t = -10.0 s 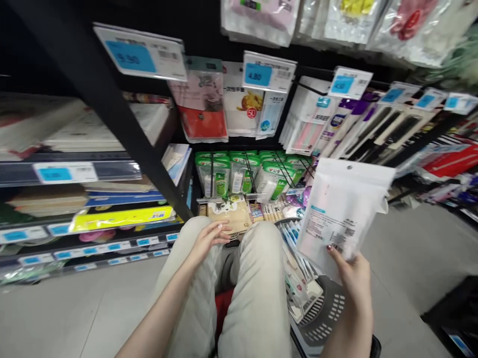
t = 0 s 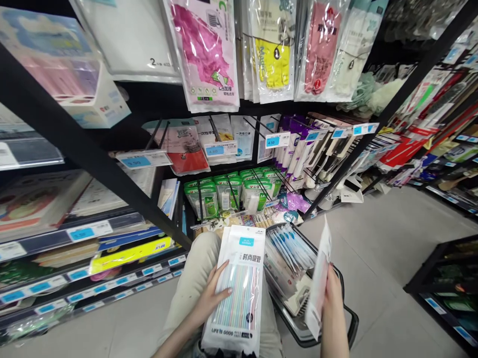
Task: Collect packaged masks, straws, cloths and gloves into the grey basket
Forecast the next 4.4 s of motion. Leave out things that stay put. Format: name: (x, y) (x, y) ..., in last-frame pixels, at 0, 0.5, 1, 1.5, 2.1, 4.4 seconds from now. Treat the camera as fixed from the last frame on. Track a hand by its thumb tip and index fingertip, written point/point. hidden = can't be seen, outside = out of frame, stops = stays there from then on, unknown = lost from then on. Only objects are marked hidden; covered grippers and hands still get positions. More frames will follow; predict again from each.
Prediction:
stack of straw packets: (238, 290) (239, 285) (240, 278) (241, 276) (241, 272) (240, 275)
packet of pink and green straws: (319, 278) (296, 247) (275, 257) hidden hidden hidden
left hand: (230, 285)/(228, 263) (231, 283)/(229, 261) (231, 282)/(228, 261) (231, 279)/(228, 261) (230, 279)/(227, 261) (232, 274)/(230, 259)
right hand: (328, 264)/(321, 264) (301, 251)/(304, 250) (281, 261)/(279, 256) unknown

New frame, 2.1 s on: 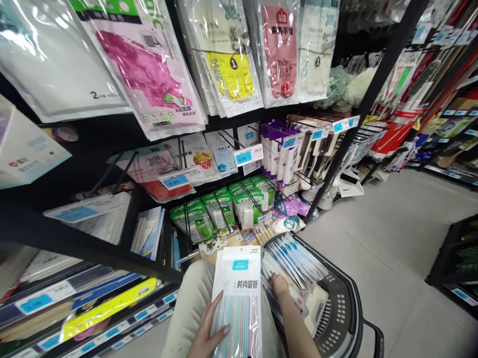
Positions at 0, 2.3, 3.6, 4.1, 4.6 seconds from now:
left hand: (224, 320)/(221, 294) (225, 313)/(224, 292) stops

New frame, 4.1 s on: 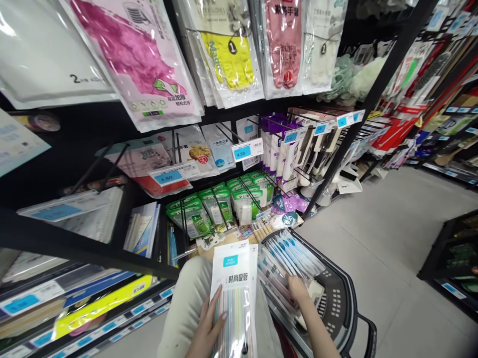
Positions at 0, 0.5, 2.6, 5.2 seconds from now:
packet of pastel straws: hidden hidden (338, 284) (280, 278)
right hand: (286, 283)/(288, 282) (275, 282)/(278, 280) (330, 280)/(295, 267) (286, 274)/(286, 275)

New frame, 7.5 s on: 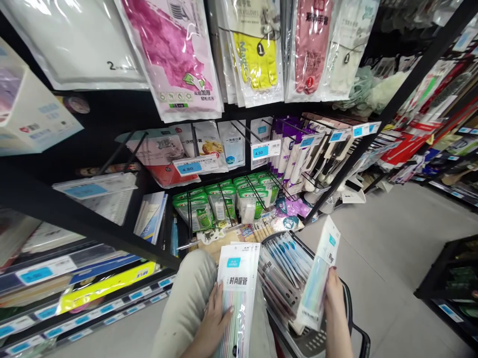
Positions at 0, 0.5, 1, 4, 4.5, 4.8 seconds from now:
stack of straw packets: (237, 300) (237, 299) (236, 298) (239, 287) (238, 296) (237, 298)
packet of pastel straws: (319, 273) (287, 258) (274, 271) hidden hidden hidden
packet of pastel straws: hidden hidden hidden (335, 292) (312, 290) (303, 266)
right hand: (326, 267)/(322, 268) (294, 260)/(294, 256) (275, 275)/(275, 270) (331, 285)/(302, 281) (323, 278)/(320, 283) (315, 269)/(317, 274)

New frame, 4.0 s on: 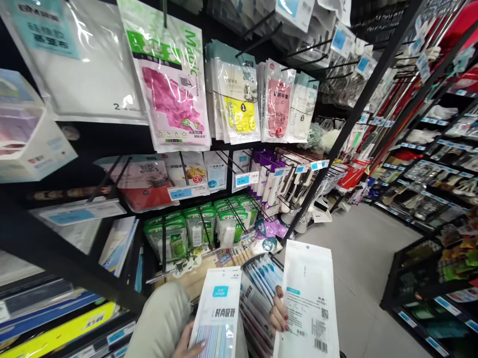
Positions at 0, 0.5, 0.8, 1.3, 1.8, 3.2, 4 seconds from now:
stack of straw packets: (217, 318) (216, 329) stops
packet of pastel straws: (308, 303) (289, 307) (280, 284) (255, 296) (251, 300) hidden hidden
left hand: (203, 337)/(202, 324) (205, 337)/(201, 325) (205, 337)/(201, 326) (206, 336)/(202, 325) (206, 336)/(202, 324) (207, 335)/(201, 343) (206, 336)/(199, 344)
right hand: (304, 297)/(280, 298) (298, 292)/(295, 298) (291, 285)/(293, 291) (260, 297)/(258, 291) (255, 299)/(254, 296) unknown

